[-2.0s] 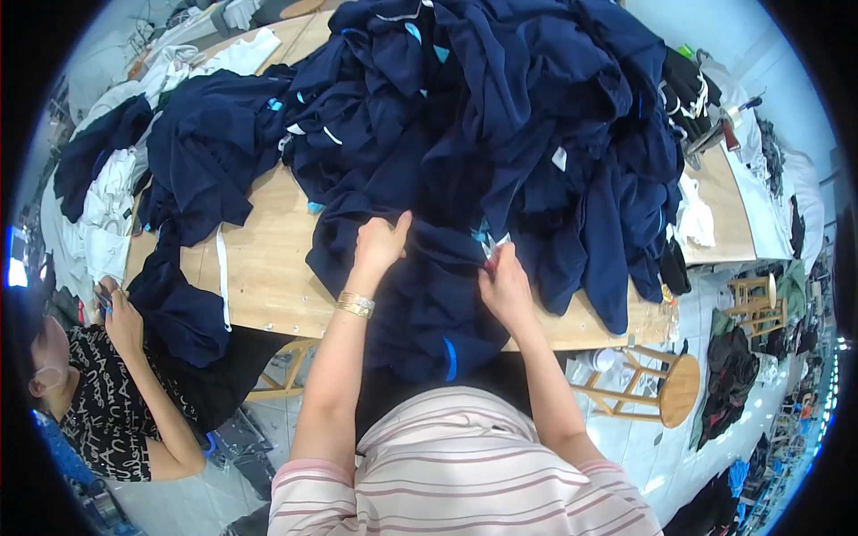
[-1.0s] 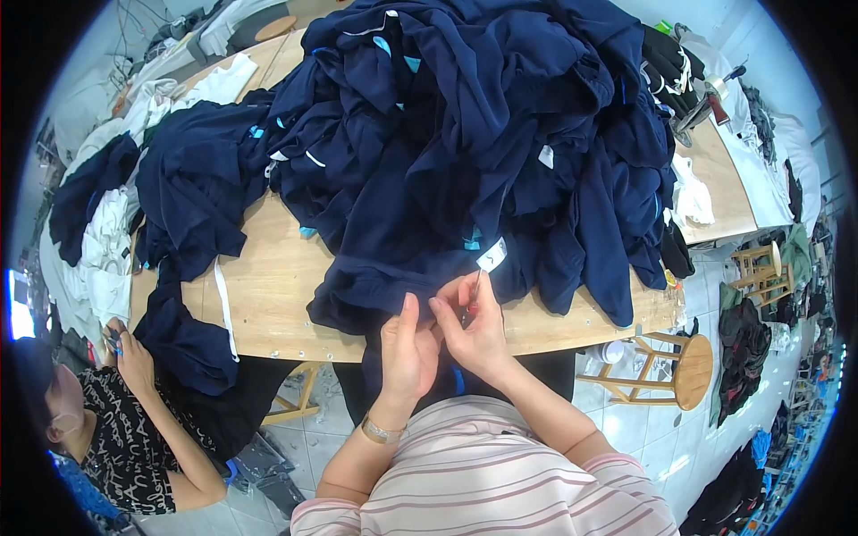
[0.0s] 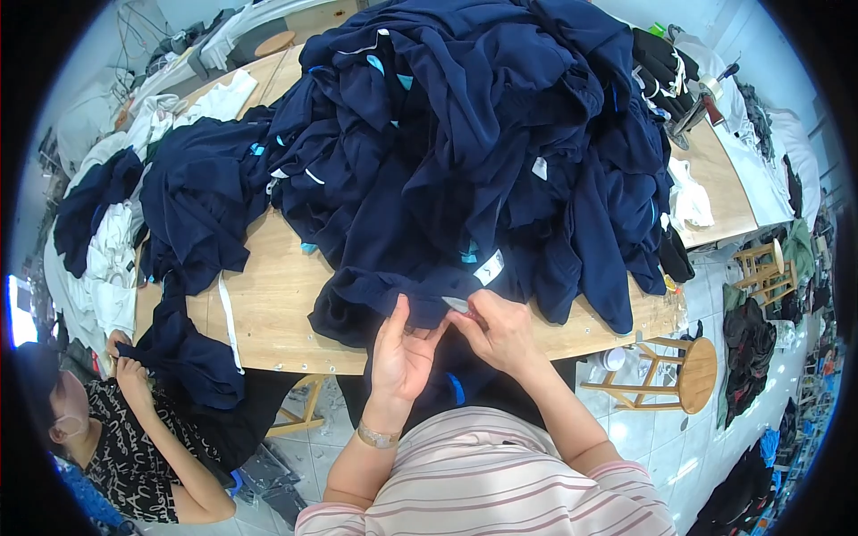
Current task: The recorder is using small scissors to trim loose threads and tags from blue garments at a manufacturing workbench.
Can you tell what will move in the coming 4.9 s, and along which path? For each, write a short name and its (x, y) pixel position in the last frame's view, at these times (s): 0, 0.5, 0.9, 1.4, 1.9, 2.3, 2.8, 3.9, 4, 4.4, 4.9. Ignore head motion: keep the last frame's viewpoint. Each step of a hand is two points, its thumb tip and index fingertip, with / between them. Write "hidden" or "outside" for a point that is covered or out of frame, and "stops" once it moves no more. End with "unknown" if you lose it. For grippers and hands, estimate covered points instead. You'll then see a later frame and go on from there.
small red-handled thread snips: (464, 308) (459, 313) (457, 315) (470, 314) (491, 305) (459, 309) (455, 311) (450, 380) (469, 389) (550, 311) (493, 326)
left hand: (396, 300)/(415, 289) (395, 302)/(416, 296) (398, 305)/(415, 299) (411, 308)/(426, 306) (405, 294)/(424, 297) (401, 298)/(423, 293) (398, 302)/(423, 299) (396, 299)/(426, 295) (395, 297)/(420, 288) (398, 294)/(422, 292) (402, 300)/(424, 303)
right hand: (450, 319)/(474, 314) (447, 324)/(473, 316) (445, 326)/(471, 317) (441, 316)/(450, 287) (471, 303)/(479, 296) (451, 321)/(469, 310) (448, 321)/(467, 310) (442, 363)/(442, 353) (453, 367)/(455, 363) (514, 290)/(525, 288) (455, 318)/(458, 313)

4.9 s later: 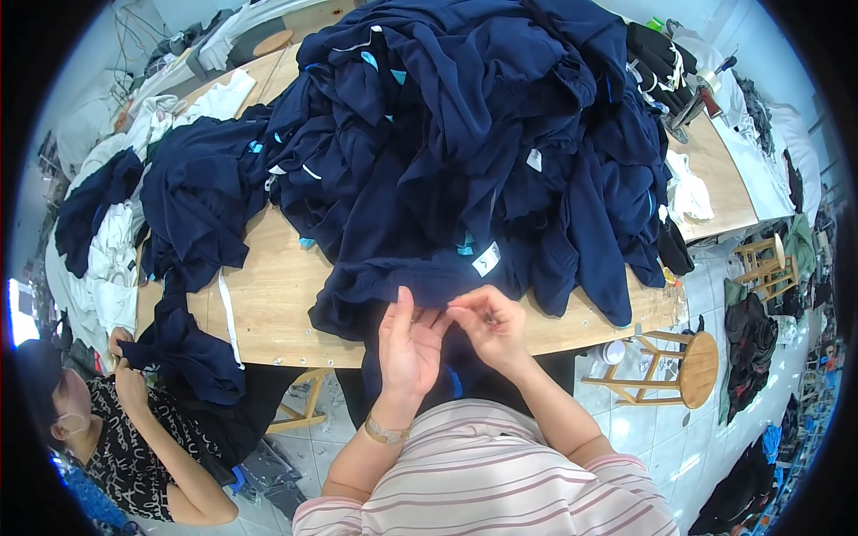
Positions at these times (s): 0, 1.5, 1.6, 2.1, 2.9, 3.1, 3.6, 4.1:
small red-handled thread snips: (488, 318) (451, 312) (451, 312) (448, 334) (454, 332) (449, 340) (455, 331) (476, 329)
left hand: (397, 292)/(419, 295) (409, 303)/(424, 311) (409, 303)/(424, 311) (411, 304)/(421, 300) (416, 295)/(423, 298) (412, 296)/(420, 302) (411, 293)/(423, 295) (405, 290)/(417, 279)
right hand: (450, 310)/(453, 305) (445, 325)/(467, 311) (444, 325)/(467, 312) (449, 316)/(442, 298) (459, 311)/(454, 296) (454, 315)/(445, 295) (451, 311)/(453, 292) (457, 303)/(461, 288)

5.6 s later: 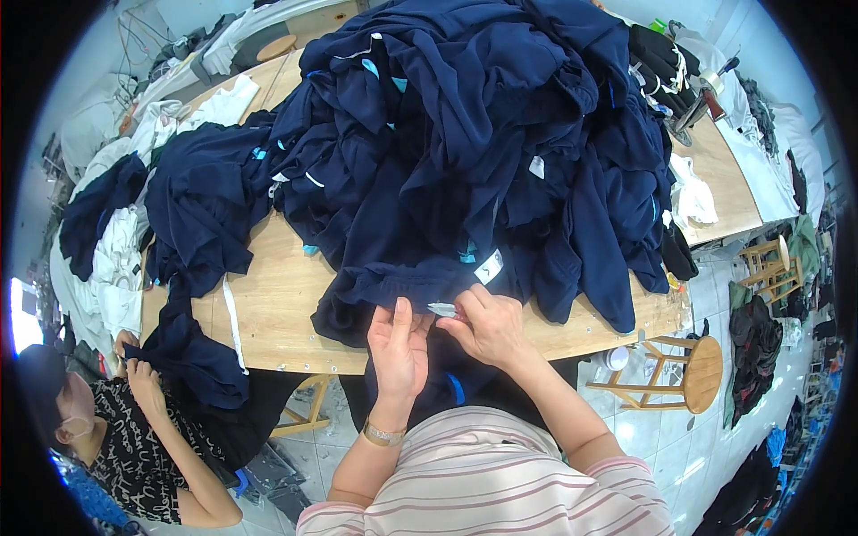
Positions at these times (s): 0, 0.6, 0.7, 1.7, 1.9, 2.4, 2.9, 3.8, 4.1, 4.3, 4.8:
small red-handled thread snips: (449, 311) (446, 344) (452, 351) (458, 344) (459, 342) (497, 293) (506, 288) (516, 285) (515, 282) (536, 280) (509, 287)
navy blue garment with white label: (410, 292) (410, 291) (409, 291) (411, 296) (411, 294) (429, 293) (434, 299) (445, 300) (441, 297) stops
left hand: (396, 301)/(408, 290) (396, 304)/(415, 301) (393, 300)/(416, 296) (387, 292)/(427, 284) (388, 293)/(426, 284) (442, 313)/(427, 279) (418, 267)/(410, 269) (469, 308)/(474, 305) (453, 305)/(458, 300) stops
right hand: (435, 323)/(462, 309) (436, 320)/(430, 299) (440, 319)/(437, 306) (451, 315)/(445, 291) (455, 314)/(446, 294) (478, 289)/(483, 281) (479, 302)/(476, 302) (502, 292)/(490, 289) (493, 287)/(488, 290) (506, 283)/(513, 292) (483, 302)/(496, 294)

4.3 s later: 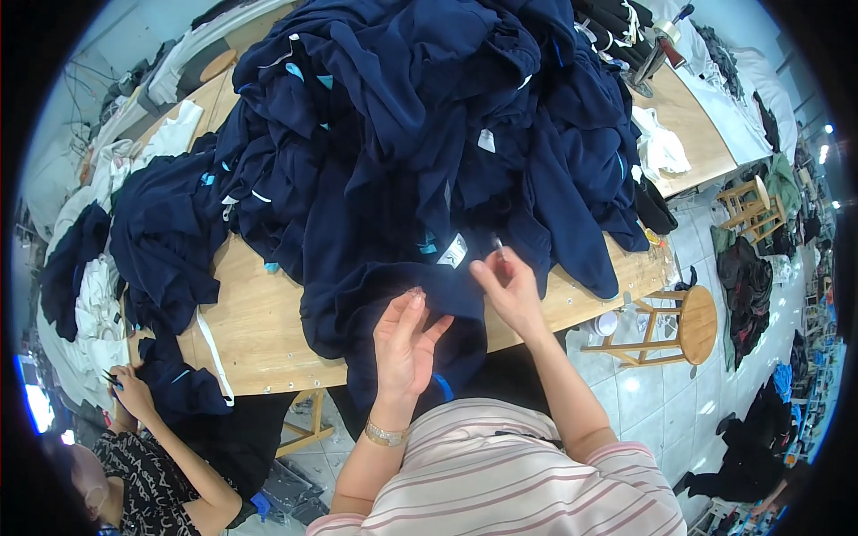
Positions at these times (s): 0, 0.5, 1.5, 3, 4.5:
small red-handled thread snips: (503, 260) (473, 273) (465, 311) (472, 307) (458, 311)
left hand: (415, 302)/(417, 296) (415, 302)/(418, 298) (414, 318)/(420, 310) (432, 322)/(432, 317) (432, 325)/(436, 320)
right hand: (471, 268)/(481, 275) (448, 294)/(461, 282) (463, 327)/(487, 309) (473, 321)/(494, 307) (466, 321)/(487, 309)

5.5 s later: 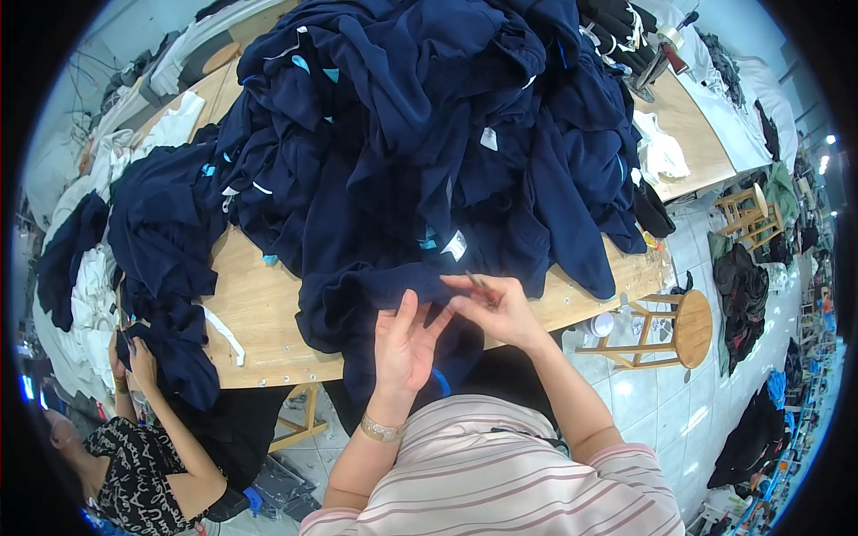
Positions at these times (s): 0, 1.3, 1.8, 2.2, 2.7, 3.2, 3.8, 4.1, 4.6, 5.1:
small red-handled thread snips: (480, 285) (495, 271) (449, 302) (457, 286) (478, 264) (432, 288) (451, 279) (430, 281) (449, 270) (431, 290)
navy blue garment with white label: (401, 289) (396, 283) (397, 282) (396, 281) (387, 281) (380, 288) (380, 281) (381, 285) (382, 278) (379, 277)
left hand: (409, 293)/(421, 288) (384, 294)/(401, 283) (382, 293)/(394, 287) (381, 293)/(391, 287) (381, 292)/(386, 286) (400, 301)/(389, 295) (389, 295)/(379, 283) (402, 302)/(389, 291) (372, 290)/(380, 278) (375, 295)/(377, 277)
right hand: (455, 303)/(445, 282) (469, 289)/(465, 290) (438, 316)/(462, 299) (437, 307)/(454, 289) (450, 266)/(454, 262) (419, 295)/(423, 286) (424, 288)/(425, 290) (416, 290)/(425, 288) (427, 290)/(435, 288) (420, 305)/(441, 291)

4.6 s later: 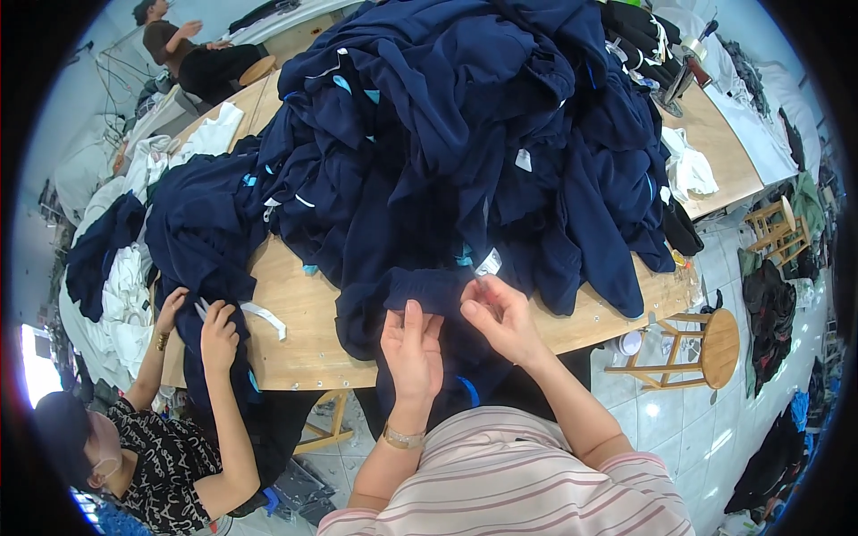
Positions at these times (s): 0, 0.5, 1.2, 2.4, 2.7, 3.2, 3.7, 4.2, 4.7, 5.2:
small red-handled thread snips: (483, 287) (465, 305) (460, 314) (485, 305) (457, 312) (485, 280) (524, 256) (462, 309) (471, 316) (486, 301)
right hand: (461, 305)/(469, 303) (454, 319)/(474, 307) (452, 328)/(474, 311) (462, 319)/(465, 314) (445, 326)/(472, 316) (463, 301)/(479, 297) (497, 266)/(493, 274) (451, 324)/(476, 317) (447, 316)/(458, 299) (463, 302)/(472, 291)

